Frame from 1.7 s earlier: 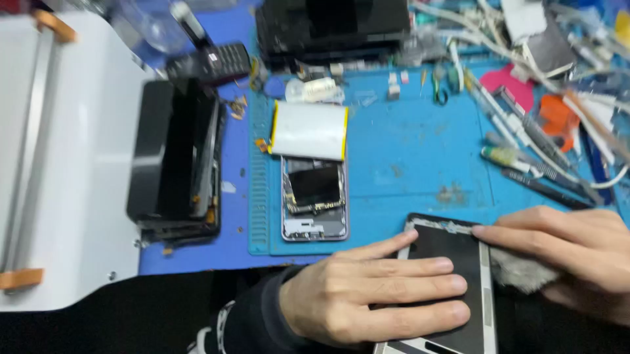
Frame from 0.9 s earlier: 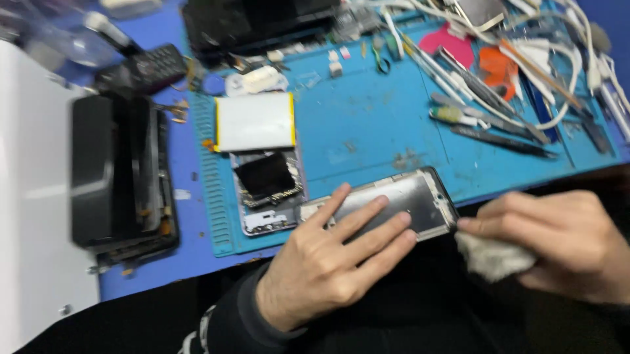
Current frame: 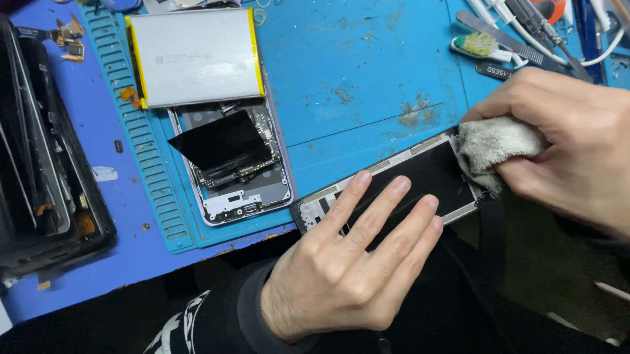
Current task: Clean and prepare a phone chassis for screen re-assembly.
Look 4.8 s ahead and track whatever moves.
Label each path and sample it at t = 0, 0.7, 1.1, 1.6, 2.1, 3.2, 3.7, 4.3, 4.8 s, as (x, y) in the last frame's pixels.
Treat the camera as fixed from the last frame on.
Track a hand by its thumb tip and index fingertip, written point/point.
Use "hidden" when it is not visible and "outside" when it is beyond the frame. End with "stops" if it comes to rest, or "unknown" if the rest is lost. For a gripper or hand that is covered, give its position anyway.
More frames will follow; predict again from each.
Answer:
black and silver phone chassis: (389, 195) (388, 193) (390, 196) (415, 202) (413, 197) stops
stained off-white cleaning cloth: (495, 146) (493, 143) (493, 145) (524, 176) hidden (525, 179) (512, 169) (525, 181) (520, 181)
left hand: (411, 256)/(434, 217) (412, 254)/(432, 219) (411, 260)/(433, 222) (425, 262)/(446, 233) (422, 251)/(442, 229) (424, 250)/(437, 226) stops
right hand: (502, 150)/(474, 115) (491, 142)/(478, 114) (504, 149)/(468, 116) (519, 179)/(493, 144) unknown

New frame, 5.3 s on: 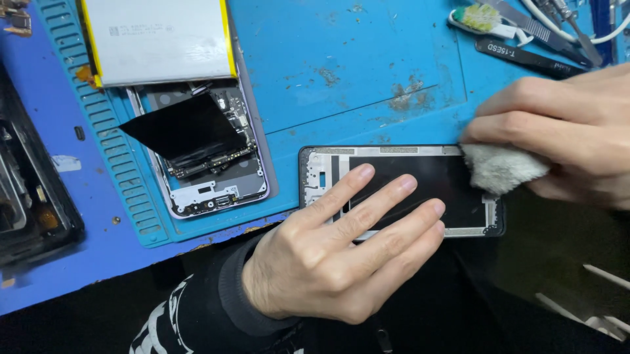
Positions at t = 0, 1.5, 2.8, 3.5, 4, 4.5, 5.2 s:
black and silver phone chassis: (402, 192) (401, 191) (398, 189) (394, 193) (388, 194) stops
stained off-white cleaning cloth: (503, 166) (534, 163) (512, 156) (459, 155) (415, 154) (410, 151) (527, 133)
left hand: (416, 251)/(432, 226) (416, 252)/(432, 228) (412, 252)/(428, 225) (403, 254)/(418, 231) (398, 258)/(409, 233) stops
right hand: (528, 176)/(466, 128) (521, 166)/(490, 133) (516, 164)/(457, 128) (473, 157)/(415, 127) (431, 152)/(377, 119) (431, 147)/(374, 121) (479, 139)/(441, 100)

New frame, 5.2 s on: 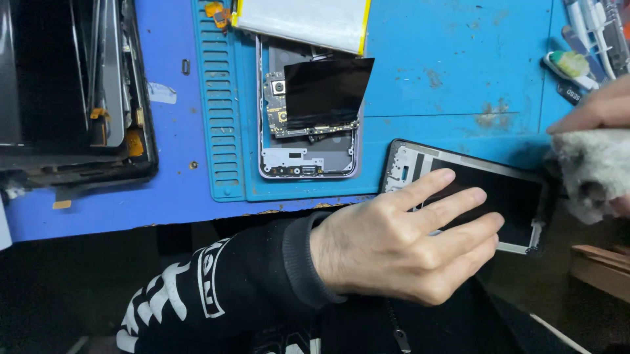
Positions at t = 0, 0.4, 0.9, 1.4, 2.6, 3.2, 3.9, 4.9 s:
stained off-white cleaning cloth: (594, 169) (550, 190) (553, 195) (549, 188) (471, 166) (448, 157) (433, 161) (427, 174)
left hand: (468, 257)/(482, 235) (474, 251)/(490, 235) (478, 252)/(492, 237) (478, 255)/(498, 234) (458, 260)/(463, 238) (458, 257)/(470, 234) stops
right hand: (539, 168)/(521, 125) (545, 193)/(523, 151) (547, 202)/(526, 158) (537, 195)/(512, 150) (470, 163)/(437, 128) (465, 158)/(425, 124) (457, 158)/(404, 128) (442, 165)/(398, 140)

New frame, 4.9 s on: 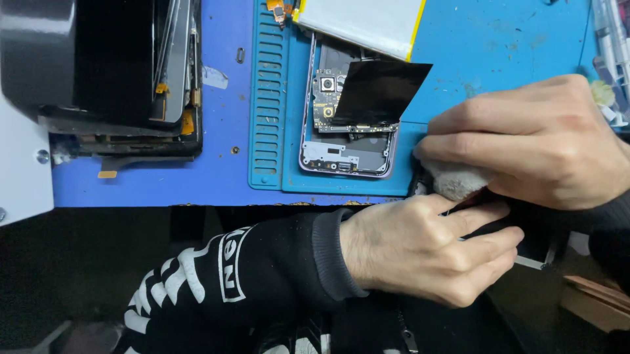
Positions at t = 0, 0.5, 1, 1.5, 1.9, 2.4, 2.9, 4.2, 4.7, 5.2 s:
black and silver phone chassis: (485, 206) (489, 204) (488, 205) (486, 205) (485, 204) (488, 208) (487, 206) (523, 226) (513, 218) (576, 225)
stained off-white cleaning cloth: (456, 179) (475, 167) (476, 169) (475, 170) (463, 169) (515, 186) (529, 190) (528, 199) outside outside
left hand: (487, 262)/(495, 245) (488, 261)/(492, 243) (486, 260)/(482, 245) (487, 260)/(490, 242) (488, 259)/(483, 246) (484, 263)/(484, 243) (490, 264)/(505, 244) (496, 269)/(534, 262) (510, 269)/(538, 259) (546, 276)/(597, 277)
right hand: (470, 173)/(431, 143) (492, 169)/(444, 131) (499, 175)/(454, 128) (491, 170)/(452, 132) (482, 170)/(450, 135) (509, 186)/(481, 147) (523, 198)/(494, 155) (497, 191)/(518, 160) unknown

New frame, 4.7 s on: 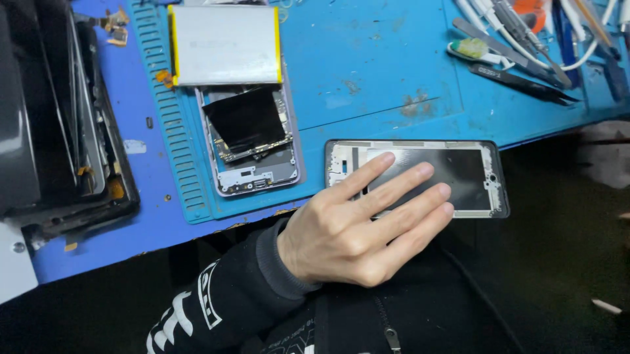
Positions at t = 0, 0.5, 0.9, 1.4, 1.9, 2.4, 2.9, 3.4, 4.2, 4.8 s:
black and silver phone chassis: (416, 180) (453, 170) (431, 151) (488, 207) (436, 218) (403, 206) (406, 201) (380, 187) (351, 181) (255, 162)
stained off-white cleaning cloth: (496, 76) outside stops
thin syringe with yellowish tip: hidden (486, 1) (486, 1) (486, 1) (486, 1) (486, 1) (486, 1) (486, 1) (486, 1) outside
black tweezers: (522, 84) (522, 84) (522, 84) (522, 84) (522, 84) (522, 84) (522, 84) (522, 84) (522, 84) (510, 72)
white and green toothbrush: (474, 51) (474, 51) (474, 51) (474, 51) (474, 51) (474, 51) (474, 51) (474, 51) (474, 51) (527, 26)
left hand: (428, 226)/(446, 209) (447, 223)/(483, 210) (440, 212)/(474, 188) (444, 244)/(433, 135) (443, 244)/(454, 159) (361, 180)/(426, 152) (356, 176)/(429, 181) (310, 167)/(422, 167) (285, 169)/(404, 166) (155, 202)/(261, 88)

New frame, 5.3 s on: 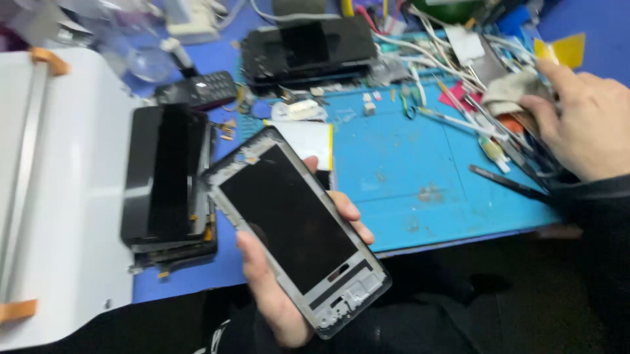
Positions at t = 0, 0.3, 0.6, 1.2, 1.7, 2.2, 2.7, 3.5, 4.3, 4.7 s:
black and silver phone chassis: (293, 230) (260, 226) (260, 218) (241, 205) (242, 218) (231, 210) (246, 212) (260, 211) (260, 225) (258, 222)
stained off-white cleaning cloth: (514, 93) (526, 143) (549, 240) (443, 190) (367, 155) (552, 337) (538, 326) (523, 263) (431, 129) (495, 208)
left hand: (231, 233)/(308, 161) (187, 234)/(281, 147) (184, 237)/(278, 153) (178, 253)/(273, 161) (164, 248)/(248, 151) (154, 241)/(239, 141) (177, 241)/(271, 146) (186, 241)/(246, 144) (195, 266)/(275, 166) (200, 264)/(291, 167)

